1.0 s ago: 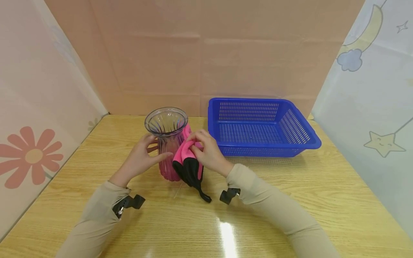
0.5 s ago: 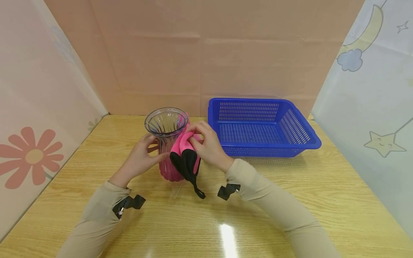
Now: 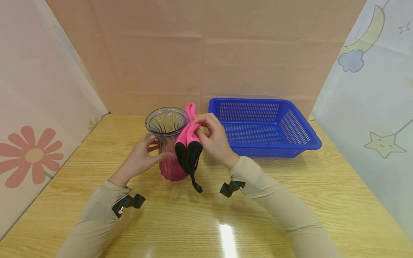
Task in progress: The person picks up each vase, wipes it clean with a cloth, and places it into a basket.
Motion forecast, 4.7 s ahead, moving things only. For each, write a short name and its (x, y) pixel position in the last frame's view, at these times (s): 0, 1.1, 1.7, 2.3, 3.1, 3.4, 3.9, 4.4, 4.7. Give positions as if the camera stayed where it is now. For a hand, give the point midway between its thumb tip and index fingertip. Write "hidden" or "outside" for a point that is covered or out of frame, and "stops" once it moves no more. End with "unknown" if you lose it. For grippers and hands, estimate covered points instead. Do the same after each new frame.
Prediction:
pink and black cloth: (189, 143) (189, 144) (186, 152) (188, 159) (190, 163) (190, 163) (188, 159) (186, 153) (186, 150)
right hand: (194, 127) (194, 129) (188, 137) (189, 144) (191, 149) (191, 150) (191, 146) (189, 140) (190, 135)

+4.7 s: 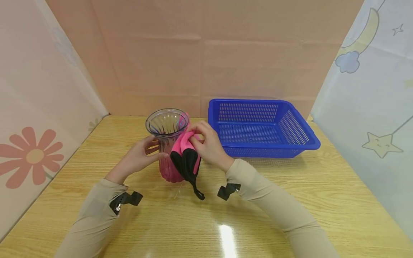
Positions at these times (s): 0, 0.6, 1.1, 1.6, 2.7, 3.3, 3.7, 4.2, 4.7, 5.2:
pink and black cloth: (186, 150) (189, 144) (188, 145) (185, 151) (188, 162) (190, 165) (191, 166) (192, 167) (188, 161) (185, 152)
right hand: (190, 135) (194, 128) (193, 130) (189, 136) (191, 148) (193, 152) (193, 154) (194, 155) (192, 149) (190, 138)

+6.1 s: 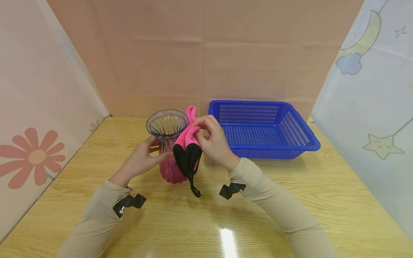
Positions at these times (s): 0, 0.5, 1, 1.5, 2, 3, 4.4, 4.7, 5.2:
pink and black cloth: (188, 145) (190, 141) (190, 143) (190, 146) (186, 152) (188, 161) (190, 164) (190, 164) (187, 158)
right hand: (195, 130) (196, 127) (196, 129) (195, 131) (190, 138) (190, 147) (192, 152) (193, 151) (190, 145)

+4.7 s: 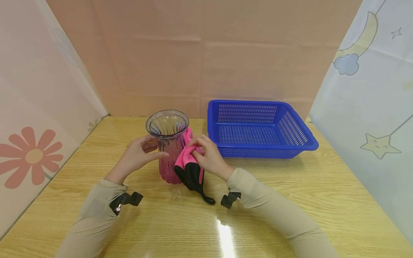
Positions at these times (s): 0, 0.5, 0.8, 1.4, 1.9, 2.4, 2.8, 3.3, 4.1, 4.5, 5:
pink and black cloth: (190, 163) (187, 158) (185, 153) (187, 147) (185, 153) (185, 157) (186, 160) (188, 163) (191, 167) (192, 167) (188, 163)
right hand: (192, 151) (190, 144) (190, 138) (194, 132) (190, 138) (188, 144) (190, 147) (191, 151) (193, 155) (193, 155) (192, 151)

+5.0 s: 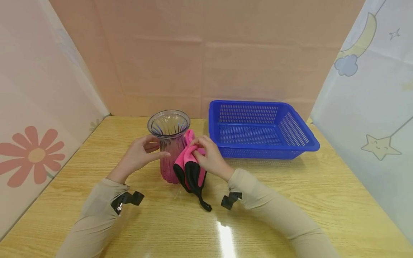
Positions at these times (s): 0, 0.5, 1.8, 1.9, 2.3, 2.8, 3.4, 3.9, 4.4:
pink and black cloth: (190, 163) (187, 157) (192, 141) (191, 141) (191, 143) (190, 147) (188, 152) (188, 157) (190, 161)
right hand: (193, 151) (191, 144) (198, 126) (198, 127) (198, 129) (197, 132) (193, 137) (191, 143) (192, 147)

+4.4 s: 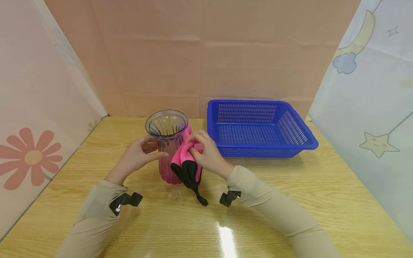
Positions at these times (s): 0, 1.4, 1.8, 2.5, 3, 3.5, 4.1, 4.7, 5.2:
pink and black cloth: (187, 161) (190, 165) (190, 164) (185, 153) (188, 145) (189, 143) (187, 146) (187, 156) (188, 160)
right hand: (189, 147) (192, 153) (192, 152) (189, 139) (194, 131) (195, 129) (193, 132) (189, 143) (190, 148)

